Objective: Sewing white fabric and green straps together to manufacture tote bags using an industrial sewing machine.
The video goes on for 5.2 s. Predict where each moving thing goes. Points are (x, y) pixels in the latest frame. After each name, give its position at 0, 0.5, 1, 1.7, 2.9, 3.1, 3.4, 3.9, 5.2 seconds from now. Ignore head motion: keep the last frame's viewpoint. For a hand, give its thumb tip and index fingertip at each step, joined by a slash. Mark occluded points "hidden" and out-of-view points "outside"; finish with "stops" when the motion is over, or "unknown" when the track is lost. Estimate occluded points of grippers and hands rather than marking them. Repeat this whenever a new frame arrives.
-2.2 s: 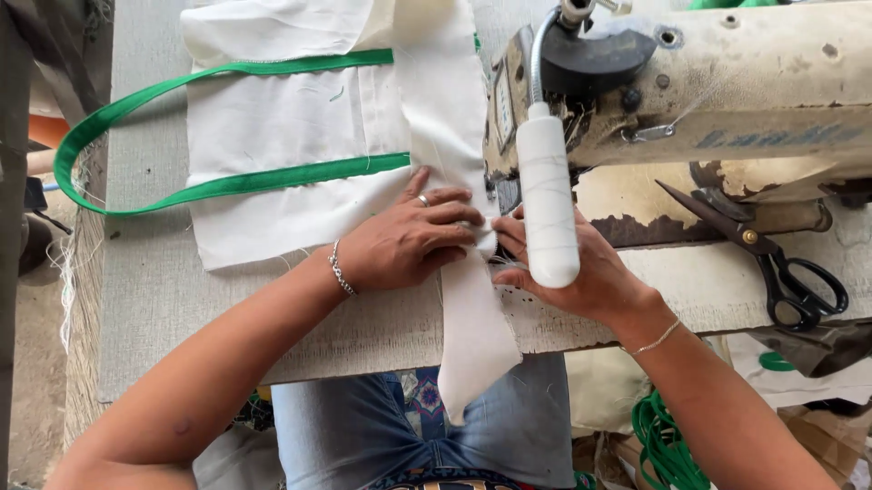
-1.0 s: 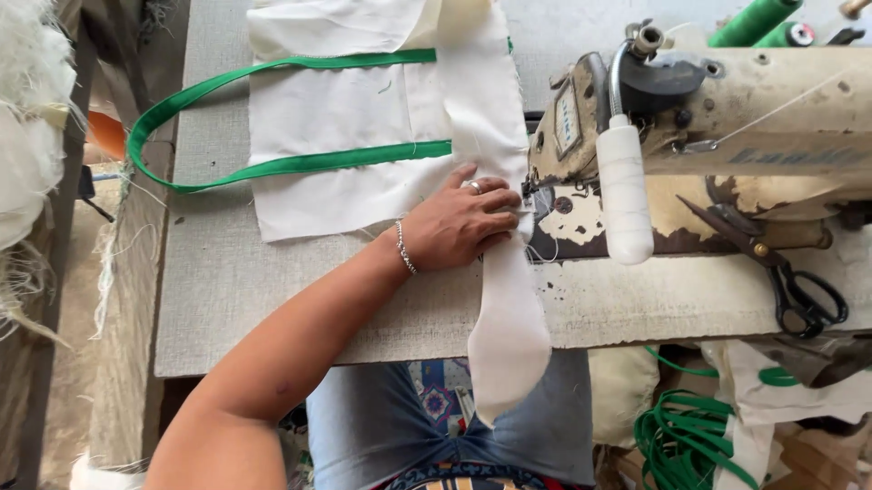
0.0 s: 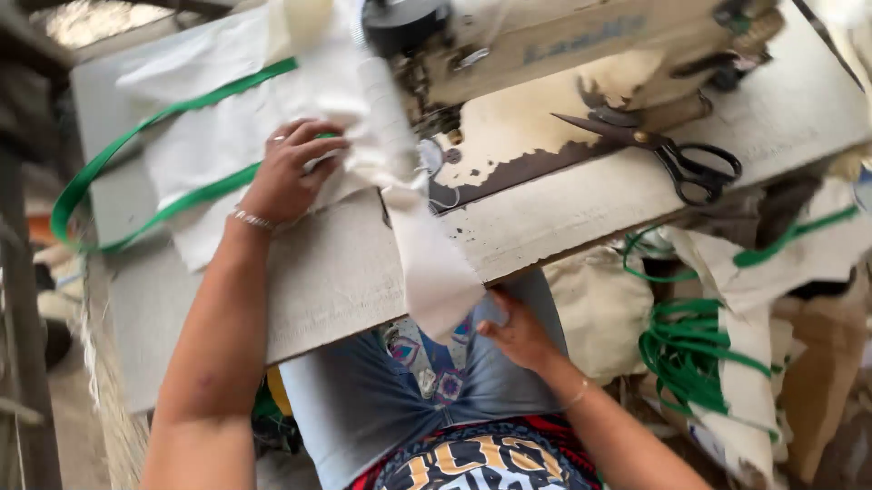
white bag panel with pocket, side strip and green strap: (259, 129) (311, 304) (344, 312) (337, 307) (328, 316) (323, 317) (327, 320) (324, 321) (334, 307)
left hand: (340, 160)/(351, 145) (394, 215)/(373, 170) (359, 182)/(377, 163) (402, 287)/(418, 267) (454, 458)/(449, 438) (443, 460)/(461, 434) (457, 459)/(466, 442) (466, 445)/(458, 424) (414, 258)/(399, 201)
right hand: (471, 322)/(476, 295) (551, 306)/(572, 271) (410, 415)/(395, 370) (437, 339)/(444, 320) (466, 406)/(460, 384) (473, 410)/(467, 381) (478, 413)/(465, 380) (475, 419)/(466, 417) (502, 408)/(492, 404)

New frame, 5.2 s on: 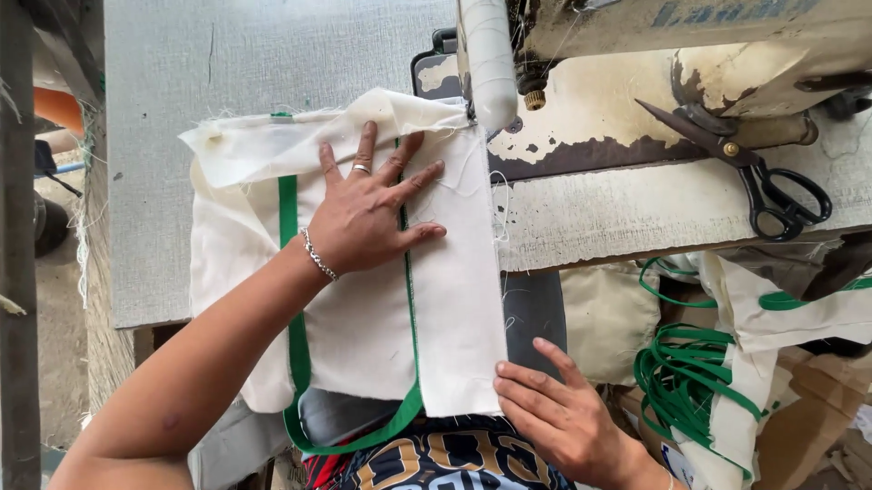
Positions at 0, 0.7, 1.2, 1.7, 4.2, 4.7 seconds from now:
white bag panel with pocket, side strip and green strap: (352, 265) (349, 135) (332, 133) (320, 102) (197, 149) (177, 201)
black-handled scissors: (730, 150) (730, 150) (730, 150) (730, 150) (730, 150) (595, 288)
left hand: (446, 231)/(442, 164) (437, 105)/(432, 38) (454, 280)/(482, 249) (452, 257)/(478, 225) (382, 283)/(400, 233) (346, 253)/(346, 207)
right hand: (511, 413)/(499, 405) (497, 245)/(485, 245) (497, 269)/(489, 250) (486, 245)/(486, 221) unknown

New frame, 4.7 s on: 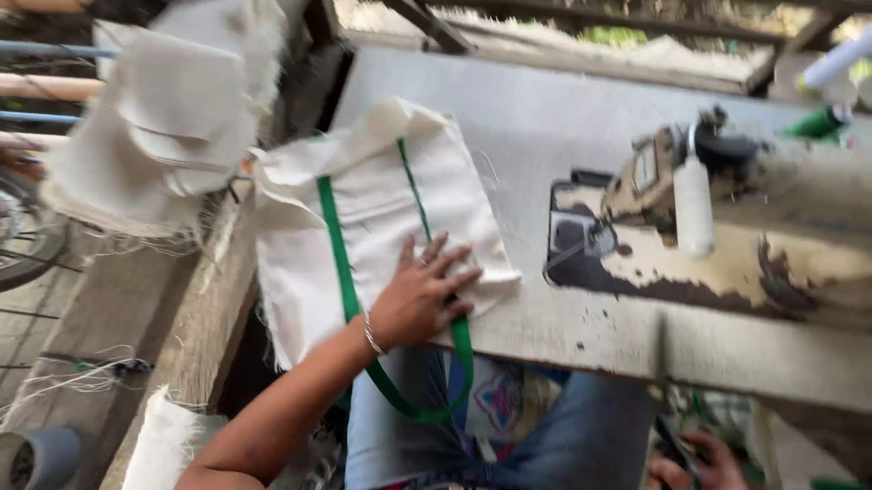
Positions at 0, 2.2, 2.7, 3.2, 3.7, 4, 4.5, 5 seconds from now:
white bag panel with pocket, side strip and green strap: (379, 231) hidden (486, 195) (427, 152) (416, 144) stops
plain white bag panel with green strap: hidden outside outside outside (474, 358) (473, 333) (473, 336) (495, 339)
black-handled scissors: (664, 408) (751, 301) stops
right hand: (656, 467)/(660, 438) outside outside outside (378, 427)/(393, 424) (509, 455)/(509, 427) (562, 344)/(583, 330) (548, 338)/(577, 294)

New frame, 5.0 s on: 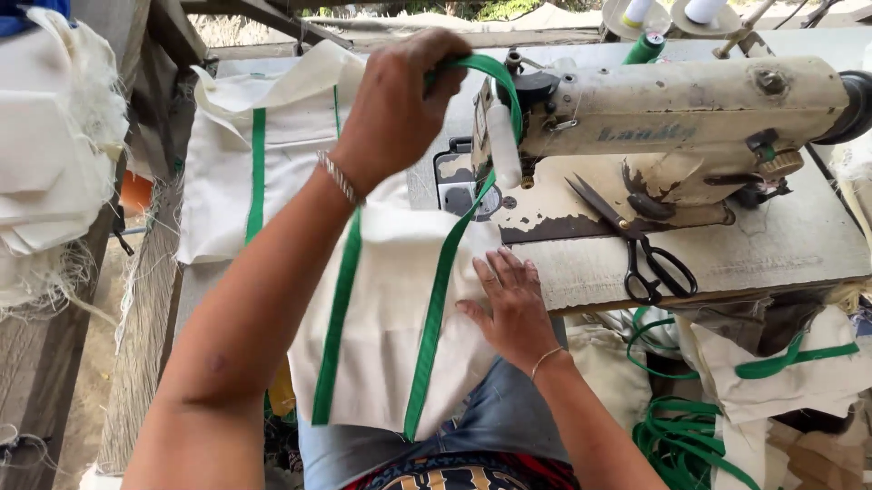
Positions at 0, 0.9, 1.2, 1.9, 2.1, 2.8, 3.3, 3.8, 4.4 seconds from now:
white bag panel with pocket, side strip and green strap: (283, 157) (283, 157) (283, 157) (283, 157) (265, 167) (104, 152) (308, 487) (385, 384) (353, 417)
left hand: (457, 84)/(474, 54) (453, 281)/(462, 240) (448, 268)/(458, 229) (232, 221)/(194, 188) (207, 231)/(195, 222) outside (128, 220)/(107, 227) (402, 326)/(404, 286) (332, 338)/(323, 335)
right hand: (458, 307)/(474, 260) (481, 253)/(483, 224) (478, 240)/(488, 210) (474, 248)/(485, 214) (418, 310)/(418, 269) (338, 287)/(350, 224) (481, 445)/(458, 363) (439, 336)/(429, 288) (403, 430)/(388, 314)

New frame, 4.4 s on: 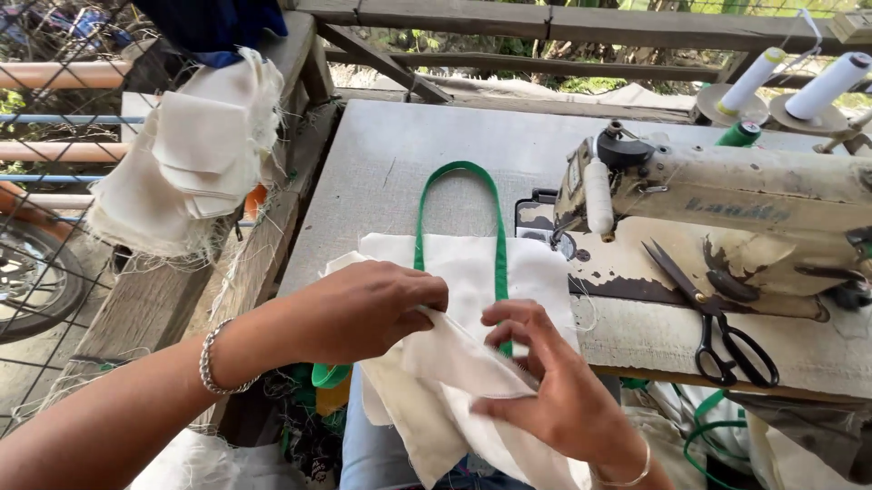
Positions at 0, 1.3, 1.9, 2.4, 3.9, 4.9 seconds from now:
white bag panel with pocket, side strip and green strap: (450, 388) (324, 245) (431, 345) (412, 338) (402, 340) (443, 339)
left hand: (430, 326)/(424, 322) (343, 42)/(347, 52) (549, 240)/(537, 245) (537, 255)/(542, 237) (540, 259)/(549, 261) (540, 255)/(552, 257)
right hand: (483, 416)/(482, 316) (393, 369)/(390, 332) (559, 411)/(564, 413) (525, 409)/(528, 405) (578, 361)/(582, 355) (560, 284)/(559, 262)

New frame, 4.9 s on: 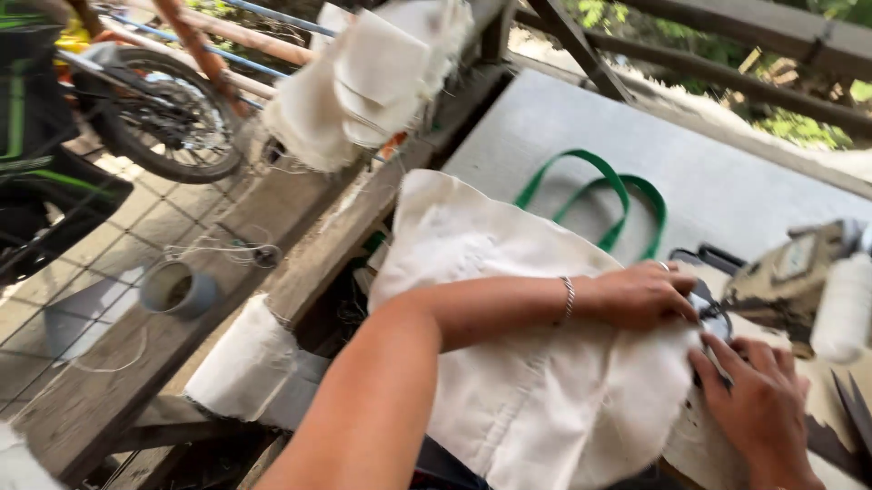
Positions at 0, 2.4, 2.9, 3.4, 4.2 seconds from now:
white bag panel with pocket, side strip and green strap: (525, 347) (525, 325) (510, 329) (513, 326) (531, 317)
left hand: (684, 316)/(700, 325) (680, 296)/(703, 300) (688, 310)/(702, 315) (692, 314)/(703, 315) outside

